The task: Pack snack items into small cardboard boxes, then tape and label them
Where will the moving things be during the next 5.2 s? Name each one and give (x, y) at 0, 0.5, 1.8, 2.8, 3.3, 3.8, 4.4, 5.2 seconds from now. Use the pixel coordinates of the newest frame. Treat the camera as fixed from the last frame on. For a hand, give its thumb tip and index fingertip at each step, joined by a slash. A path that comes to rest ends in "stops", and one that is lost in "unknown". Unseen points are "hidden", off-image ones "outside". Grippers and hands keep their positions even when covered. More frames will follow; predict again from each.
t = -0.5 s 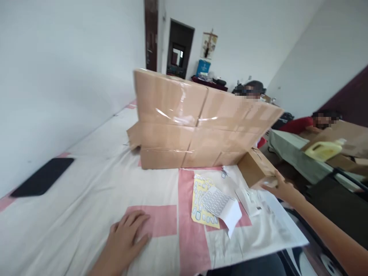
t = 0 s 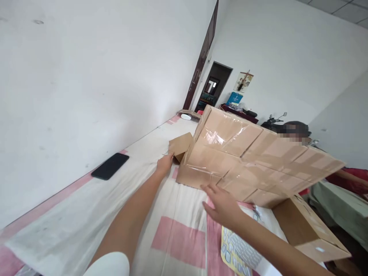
small cardboard box with torn flap surface: (181, 146) (160, 146) (137, 141) (163, 193) (195, 256) outside outside outside
pink and white snack pack: hidden hidden (170, 159) (232, 261) outside outside outside outside
left hand: (176, 157)/(172, 153) (150, 139)/(149, 138) (160, 152)/(153, 136) unknown
right hand: (206, 201)/(201, 187) (172, 183)/(171, 179) (166, 153)/(173, 142) outside/(235, 240) outside unknown

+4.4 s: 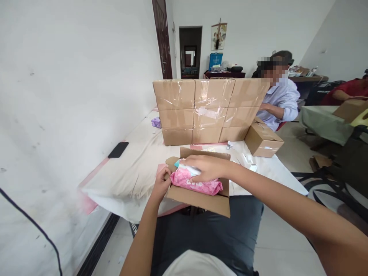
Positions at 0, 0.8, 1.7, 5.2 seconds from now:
small cardboard box with torn flap surface: (200, 184) (195, 173) (198, 170) (193, 168)
pink and white snack pack: (194, 180) (197, 171) (203, 167) hidden
left hand: (174, 176)/(168, 178) (176, 174)/(173, 175) (180, 171)/(182, 166) unknown
right hand: (191, 181)/(177, 166) (205, 179)/(212, 176) (227, 176)/(221, 166) (244, 164)/(236, 160)

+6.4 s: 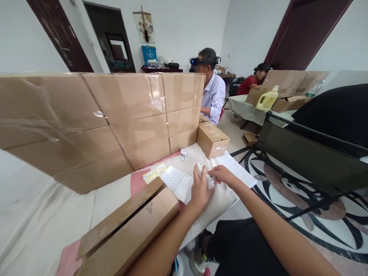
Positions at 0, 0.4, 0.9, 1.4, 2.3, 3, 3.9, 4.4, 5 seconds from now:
strip of clear tape: hidden hidden hidden hidden hidden hidden hidden (218, 182) (190, 197)
left hand: (212, 185)/(204, 164) (214, 180)/(202, 163) (213, 180)/(201, 163) (215, 180)/(203, 163) (216, 184)/(202, 162) (216, 184)/(203, 162) (215, 185)/(205, 163) (213, 181)/(201, 162) (197, 198)/(194, 186)
right hand: (207, 172)/(211, 176) (208, 170)/(210, 174) (207, 168)/(212, 174) (214, 171)/(224, 184) (217, 177)/(228, 190) (215, 182)/(226, 189) (214, 184)/(226, 189) (221, 181)/(233, 194) (196, 195)/(210, 206)

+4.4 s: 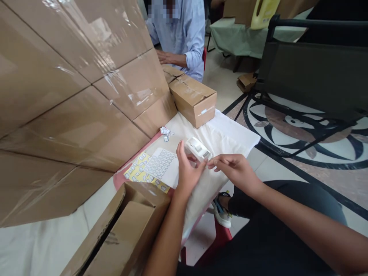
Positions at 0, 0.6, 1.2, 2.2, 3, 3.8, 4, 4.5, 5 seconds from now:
small cardboard box with torn flap surface: (121, 230) (121, 230) (121, 230) (127, 223) (134, 217) (106, 221) (99, 221) stops
white label sheet: (162, 166) (162, 166) (162, 166) (162, 166) (162, 166) (162, 166) (170, 164) (166, 170) (174, 202)
strip of clear tape: (208, 163) (162, 219) outside outside (104, 248) outside stops
left hand: (205, 159)/(184, 140) (163, 228)/(164, 198) outside outside (79, 268)/(78, 252) unknown
right hand: (211, 162)/(230, 173) (168, 214)/(189, 227) outside (109, 270)/(95, 245) (106, 275)/(98, 245) (152, 185)/(147, 167) (168, 179)/(167, 155) (172, 181)/(171, 177) (181, 225)/(174, 210)

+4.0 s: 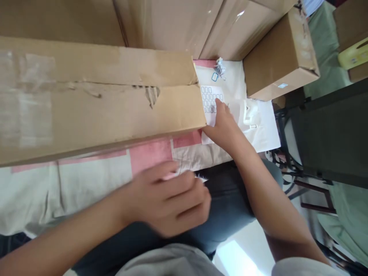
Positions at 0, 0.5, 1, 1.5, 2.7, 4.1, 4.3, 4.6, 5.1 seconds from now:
white label sheet: (212, 109) (211, 113) (210, 151) (207, 171) (219, 157) (227, 136) (218, 135) stops
left hand: (188, 196)/(198, 200) (206, 158)/(205, 163) (204, 144)/(202, 137) (201, 144)/(200, 144) (207, 153)/(214, 140) (203, 146)/(204, 137) (203, 144)/(203, 138) (207, 145)/(201, 139) (212, 164)/(202, 160)
right hand: (200, 121)/(213, 97) (206, 126)/(211, 122) (211, 170)/(208, 154) (221, 152)/(213, 144) (214, 157)/(209, 145) (236, 115)/(239, 103) (218, 136)/(211, 116) (221, 124)/(218, 130) (192, 99)/(183, 101)

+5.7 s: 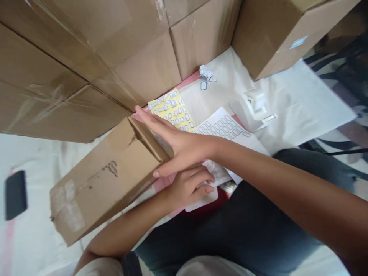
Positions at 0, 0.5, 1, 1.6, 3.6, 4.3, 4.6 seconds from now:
small cardboard box with torn flap surface: (109, 178) (147, 120) (350, 76) (285, 16) (266, 37) stops
small cardboard box with notched flaps: hidden hidden hidden hidden outside (108, 175) (110, 168)
purple snack pack: hidden hidden hidden outside outside hidden (121, 155)
left hand: (214, 191)/(212, 185) (227, 206)/(218, 196) (227, 203)/(216, 198) (228, 197)/(215, 193) outside unknown
right hand: (157, 179)/(128, 117) (209, 175)/(202, 98) outside (269, 61)/(343, 14) outside/(19, 254) (168, 204)/(165, 200) (166, 209)/(166, 208)

